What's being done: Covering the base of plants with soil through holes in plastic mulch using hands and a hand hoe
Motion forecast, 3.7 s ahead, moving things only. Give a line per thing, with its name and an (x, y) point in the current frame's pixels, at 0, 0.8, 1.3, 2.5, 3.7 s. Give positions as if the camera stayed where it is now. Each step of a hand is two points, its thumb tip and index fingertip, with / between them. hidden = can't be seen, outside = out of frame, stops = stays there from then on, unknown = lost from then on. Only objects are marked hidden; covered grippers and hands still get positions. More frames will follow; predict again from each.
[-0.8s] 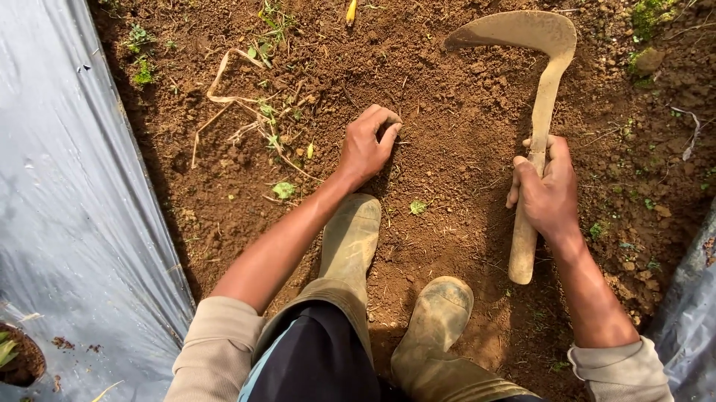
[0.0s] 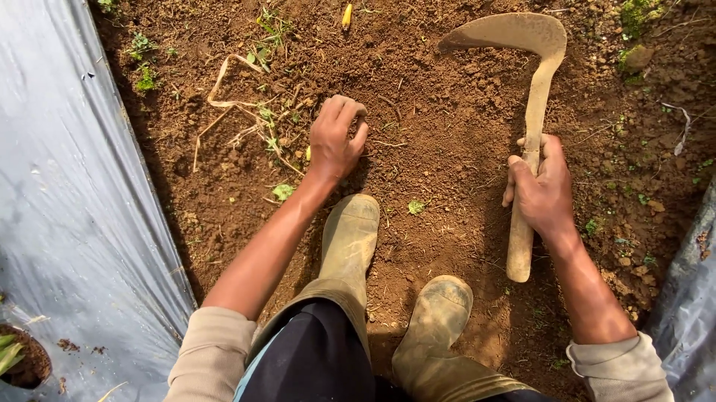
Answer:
left hand: (368, 119)/(366, 116) (408, 154)/(405, 157) (394, 138)/(393, 142) (419, 219)/(440, 200) (431, 114)/(439, 74)

